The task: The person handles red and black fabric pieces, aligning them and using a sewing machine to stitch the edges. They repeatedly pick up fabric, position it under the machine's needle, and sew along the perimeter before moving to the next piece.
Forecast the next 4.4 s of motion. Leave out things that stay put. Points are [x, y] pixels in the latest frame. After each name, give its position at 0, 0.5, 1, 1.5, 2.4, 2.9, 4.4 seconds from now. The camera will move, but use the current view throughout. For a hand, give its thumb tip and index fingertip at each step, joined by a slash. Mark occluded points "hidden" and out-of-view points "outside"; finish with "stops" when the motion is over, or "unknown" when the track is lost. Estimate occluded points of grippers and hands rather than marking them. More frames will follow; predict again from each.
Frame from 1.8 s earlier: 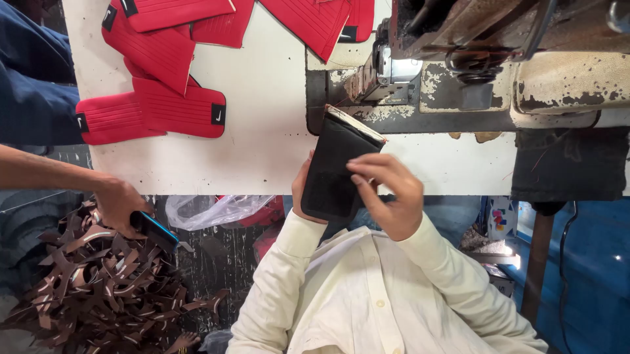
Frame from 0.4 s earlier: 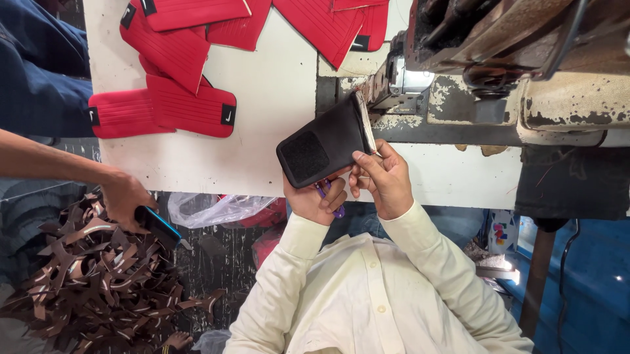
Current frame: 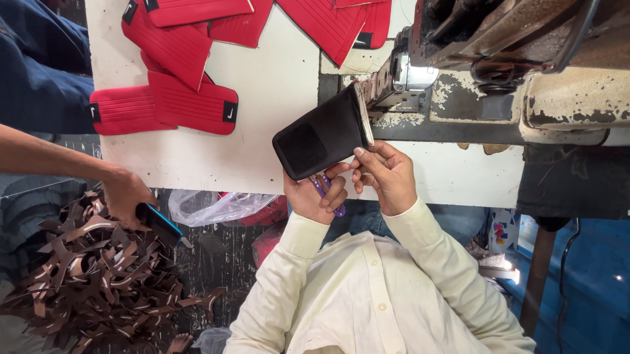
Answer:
red and black fabric piece: [325, 135] [324, 135] [323, 136] [362, 177] [355, 177] [355, 178] [346, 136]
purple-handled thread snips: [328, 194] [329, 193] [331, 192] [323, 187] [309, 178] [306, 174] hidden
left hand: [284, 159]/[339, 156] [285, 159]/[336, 150] [288, 157]/[337, 154] [340, 180]/[326, 134] [335, 178]/[332, 148] [331, 174]/[331, 144] [402, 148]/[393, 124]
right hand: [362, 153]/[360, 152] [363, 151]/[357, 153] [365, 152]/[363, 154] [399, 147]/[377, 147] [390, 159]/[383, 148] [389, 158]/[383, 150] [401, 136]/[393, 130]

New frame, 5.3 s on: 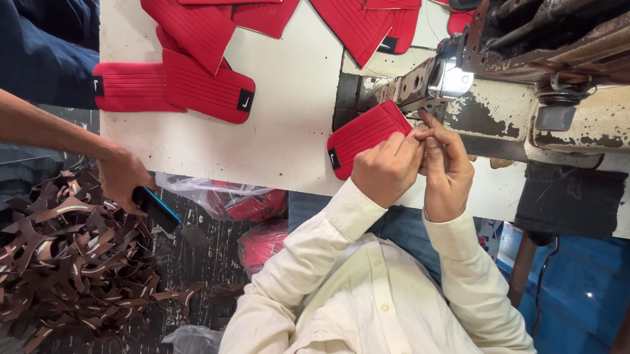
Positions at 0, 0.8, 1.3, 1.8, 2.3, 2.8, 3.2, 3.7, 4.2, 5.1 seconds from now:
red and black fabric piece: [370, 138] [394, 168] [395, 167] [387, 166] [391, 165] [467, 174] [502, 137] [474, 98] stops
red and black fabric piece: [352, 21] [352, 21] [352, 21] [352, 21] [352, 21] [352, 21] [369, 6] [367, 9] [387, 179] [374, 172]
purple-handled thread snips: hidden [317, 174] [318, 169] [325, 167] [326, 172] hidden hidden hidden [316, 181] [298, 168]
left hand: [422, 142]/[420, 128] [346, 171]/[341, 155] [340, 157]/[340, 149] [346, 159]/[343, 139] [357, 167]/[352, 162] [348, 31]/[321, 40] [350, 23]/[331, 26] [348, 22]/[338, 33] [342, 177]/[336, 166] [330, 154]/[326, 150]
right hand: [431, 140]/[422, 135] [439, 178]/[440, 165] [434, 180]/[429, 161] [427, 184]/[421, 167] [420, 191]/[420, 177] [500, 198]/[496, 179] [522, 172]/[524, 153] [458, 125]/[454, 107] [393, 181]/[383, 162] [403, 181]/[408, 162]

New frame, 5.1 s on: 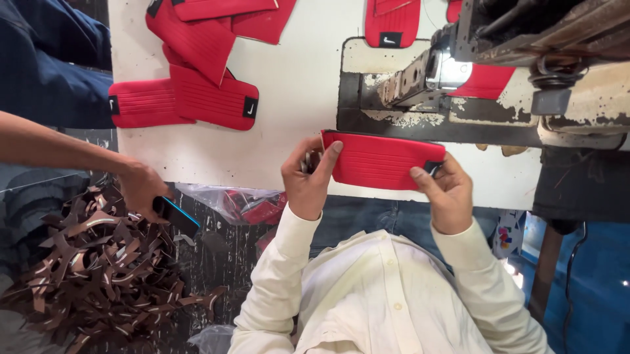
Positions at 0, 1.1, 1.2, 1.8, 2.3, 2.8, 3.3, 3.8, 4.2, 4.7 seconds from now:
red and black fabric piece: [383, 161] [343, 135] [343, 135] [342, 134] [345, 134] [352, 140] [358, 137] [368, 135] [318, 65] [341, 11]
purple-handled thread snips: [308, 163] [362, 183] [361, 181] [349, 167] [336, 163] [309, 158] [315, 158] [317, 155] [282, 123] hidden
left hand: [339, 147]/[335, 144] [364, 179]/[376, 139] [364, 177]/[371, 136] [354, 164]/[348, 121] [349, 155]/[326, 113] [327, 146]/[311, 140] [341, 150]/[315, 137] [344, 146]/[331, 137] [291, 86]/[283, 93] [266, 116]/[232, 94]
right hand: [416, 171]/[420, 151] [372, 156]/[366, 141] [371, 156]/[366, 141] [369, 154]/[363, 141] [369, 153]/[362, 142] [380, 151]/[371, 136] [383, 150]/[372, 134] [393, 148]/[380, 129] [380, 165]/[365, 163] [388, 174]/[387, 180]

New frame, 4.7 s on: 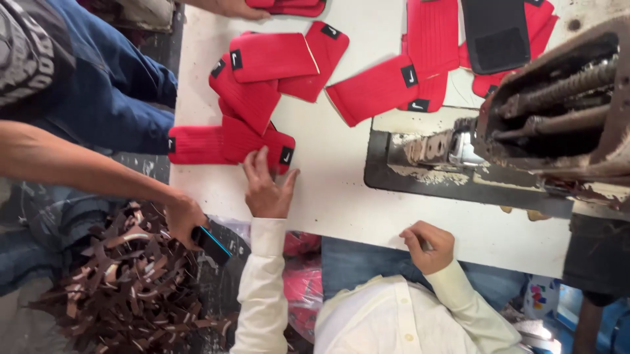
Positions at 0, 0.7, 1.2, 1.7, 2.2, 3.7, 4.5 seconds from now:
red and black fabric piece: [258, 146] [315, 175] [370, 212] [397, 202] [402, 205] [379, 206] [396, 213]
purple-handled thread snips: hidden hidden [340, 197] [346, 204] [345, 211] [324, 219] [340, 243]
left hand: [296, 168]/[268, 149] [330, 180]/[290, 157] [357, 202]/[344, 179] [374, 195]/[369, 184] [370, 207]/[377, 197] [342, 202]/[357, 204] [352, 222]/[370, 202]
right hand: [406, 229]/[405, 235] [407, 225]/[405, 231] [403, 222]/[403, 217] [412, 203]/[407, 192] [448, 187]/[440, 183] [399, 217]/[398, 198] [425, 227]/[441, 209]

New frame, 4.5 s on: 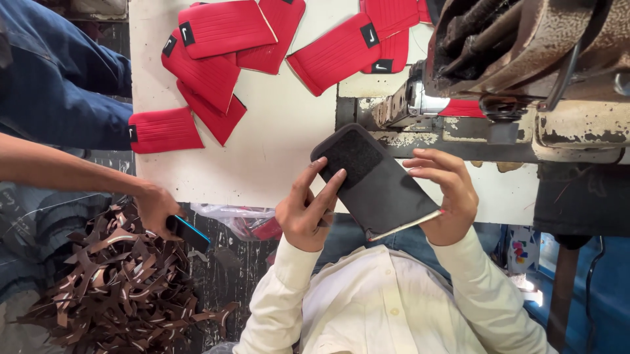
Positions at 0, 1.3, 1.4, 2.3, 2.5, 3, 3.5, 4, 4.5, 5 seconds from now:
red and black fabric piece: [374, 181] [384, 188] [386, 191] [406, 190] [408, 188] [392, 201] [392, 201] [404, 211] [406, 211] [403, 202]
purple-handled thread snips: [317, 216] [356, 221] [358, 222] [352, 230] [353, 231] [361, 230] [368, 230] [368, 228] [367, 225] [360, 225]
left hand: [329, 194]/[341, 170] [369, 197]/[376, 186] [374, 196]/[377, 186] [387, 217]/[395, 205] [388, 217]/[398, 206] [388, 216]/[395, 203] [396, 212]/[399, 200] [399, 207]/[397, 192] [400, 208]/[398, 198] [398, 217]/[399, 206]
right hand: [399, 191]/[414, 170] [412, 197]/[417, 186] [412, 200]/[419, 182] [430, 216]/[426, 207] [435, 216]/[426, 208] [420, 215]/[422, 203] [415, 212]/[417, 200] [421, 204]/[421, 197] [414, 208]/[416, 195] [414, 211]/[421, 200]

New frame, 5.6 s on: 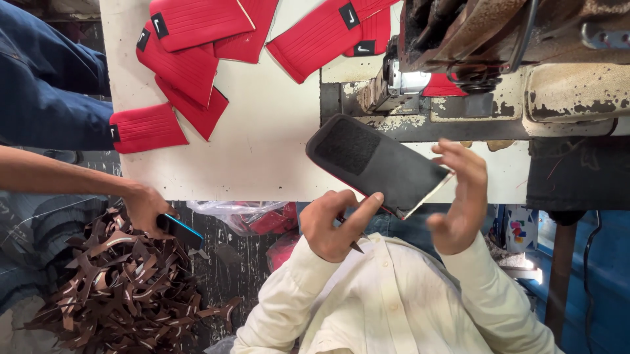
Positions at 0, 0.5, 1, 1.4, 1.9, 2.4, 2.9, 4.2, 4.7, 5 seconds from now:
red and black fabric piece: [379, 166] [382, 162] [381, 163] [383, 159] [373, 157] [368, 161] [345, 168] [318, 164] [288, 142] [285, 148]
purple-handled thread snips: [348, 237] [322, 195] [325, 192] [329, 195] [326, 197] [322, 194] [325, 204] [305, 189] [308, 155] [305, 174]
left hand: [367, 212]/[380, 198] [349, 177]/[347, 161] [359, 177]/[351, 191] [359, 182]/[358, 184] [351, 181]/[350, 188] [347, 180]/[338, 194] [344, 185]/[344, 194] [332, 168]/[313, 165] [316, 141]/[299, 122] [308, 163]/[297, 150]
right hand: [430, 211]/[448, 154] [420, 184]/[418, 156] [412, 189]/[413, 161] [412, 182]/[413, 155] [407, 185]/[405, 160] [411, 180]/[392, 184] [395, 192]/[384, 180] [439, 133]/[433, 114] [398, 124]/[424, 80] [404, 105]/[407, 85]

